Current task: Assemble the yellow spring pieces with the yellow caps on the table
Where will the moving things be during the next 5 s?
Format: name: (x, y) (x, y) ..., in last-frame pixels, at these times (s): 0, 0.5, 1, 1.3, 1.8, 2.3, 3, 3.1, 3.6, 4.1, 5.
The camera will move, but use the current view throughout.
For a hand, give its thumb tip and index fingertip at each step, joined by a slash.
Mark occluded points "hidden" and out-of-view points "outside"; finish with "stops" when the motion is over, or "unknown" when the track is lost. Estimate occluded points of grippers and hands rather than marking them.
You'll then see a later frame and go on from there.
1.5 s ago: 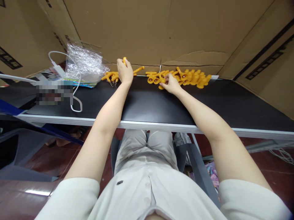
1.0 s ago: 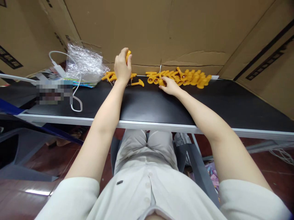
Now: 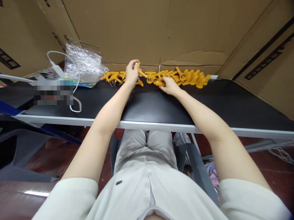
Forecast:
yellow T-handle spring piece: (141, 72) (148, 80) stops
left hand: (140, 55)/(140, 60) (146, 84)/(148, 75) (142, 82)/(144, 77) (142, 83)/(144, 78) (142, 84)/(145, 78) (142, 83)/(145, 77) (143, 83)/(146, 77) stops
right hand: (158, 87)/(159, 84) (157, 85)/(158, 80) (155, 81)/(158, 75) (156, 82)/(158, 76) (158, 70)/(160, 80) (159, 68)/(158, 83) (164, 63)/(159, 83) (164, 63)/(159, 81) (157, 79)/(160, 76) (158, 80)/(160, 78) (159, 76)/(161, 78)

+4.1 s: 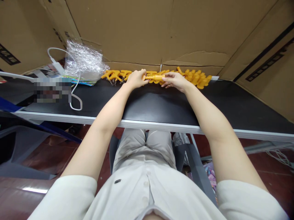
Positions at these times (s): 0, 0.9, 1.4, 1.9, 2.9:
yellow T-handle spring piece: (149, 78) (148, 78) (148, 77) (176, 59) (174, 68)
yellow plastic cap: (158, 78) (158, 78) (159, 77) (186, 62) (177, 76)
left hand: (146, 82)/(146, 77) (146, 82)/(146, 77) (147, 82)/(146, 75) (145, 79)/(147, 70) (144, 80)/(146, 77)
right hand: (159, 80)/(161, 78) (160, 76)/(162, 78) (159, 71)/(160, 77) (168, 62)/(169, 61) (173, 78)/(172, 75)

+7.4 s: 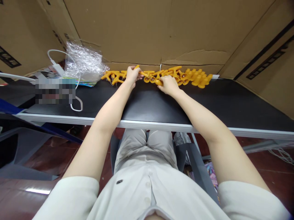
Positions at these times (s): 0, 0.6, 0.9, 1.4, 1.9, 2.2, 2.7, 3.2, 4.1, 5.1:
yellow T-handle spring piece: (140, 71) (149, 78) stops
left hand: (142, 69)/(136, 64) (149, 84)/(150, 78) (148, 85)/(149, 83) (146, 86)/(149, 80) (144, 87)/(149, 79) (145, 86)/(150, 77) (147, 86)/(149, 78) (149, 83)/(148, 77) stops
right hand: (159, 86)/(158, 82) (162, 83)/(158, 77) (160, 82)/(157, 77) (158, 85)/(160, 76) (159, 72)/(163, 80) (162, 65)/(161, 82) (161, 65)/(161, 83) (160, 81)/(162, 75) (161, 70)/(161, 79) (161, 77)/(163, 78)

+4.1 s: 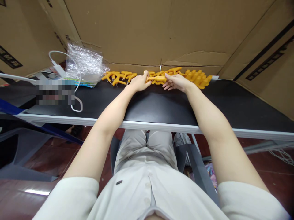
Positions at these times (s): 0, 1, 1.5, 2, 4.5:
yellow T-handle spring piece: (150, 78) (150, 79) (150, 77) (172, 59) (166, 71)
yellow plastic cap: (161, 79) (160, 79) (160, 77) (183, 62) (168, 75)
left hand: (148, 83)/(148, 77) (147, 84)/(148, 77) (147, 82)/(148, 76) (144, 82)/(145, 71) (128, 84)/(129, 75)
right hand: (161, 71)/(161, 80) (161, 78)/(163, 79) (163, 78)/(164, 78) (176, 63)/(180, 60) (168, 82)/(170, 80)

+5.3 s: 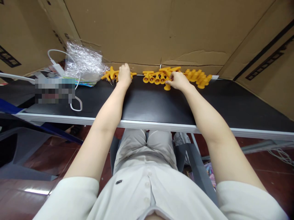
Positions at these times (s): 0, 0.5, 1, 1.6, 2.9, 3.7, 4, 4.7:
yellow T-handle spring piece: (124, 72) (133, 75) (143, 80) (147, 81) (147, 82) (152, 79) (152, 78) (151, 77)
yellow plastic cap: (168, 86) (167, 86) (167, 86) (167, 86) (168, 81) (162, 81) (162, 80) (161, 77)
left hand: (134, 75)/(130, 67) (132, 72)/(135, 69) (141, 69)/(145, 67) (146, 83)/(147, 82) (145, 84)/(147, 83) (152, 82)/(151, 80) (149, 81)/(151, 76) (146, 80)/(147, 76)
right hand: (166, 83)/(167, 80) (166, 83)/(167, 81) (166, 83)/(167, 80) (166, 84)/(167, 81) (170, 84)/(168, 79) (160, 83)/(160, 80) (161, 83)/(160, 79) (159, 82)/(161, 73)

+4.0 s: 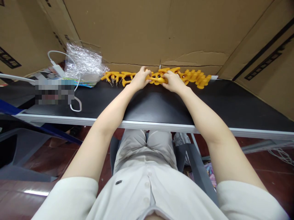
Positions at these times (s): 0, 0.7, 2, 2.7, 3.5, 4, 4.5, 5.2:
right hand: (161, 83)/(160, 80) (159, 83)/(161, 73) (159, 74)/(163, 78) (163, 64)/(160, 81) (161, 69)/(161, 80) (165, 64)/(161, 79) (159, 78)/(162, 78) (159, 71)/(162, 78)

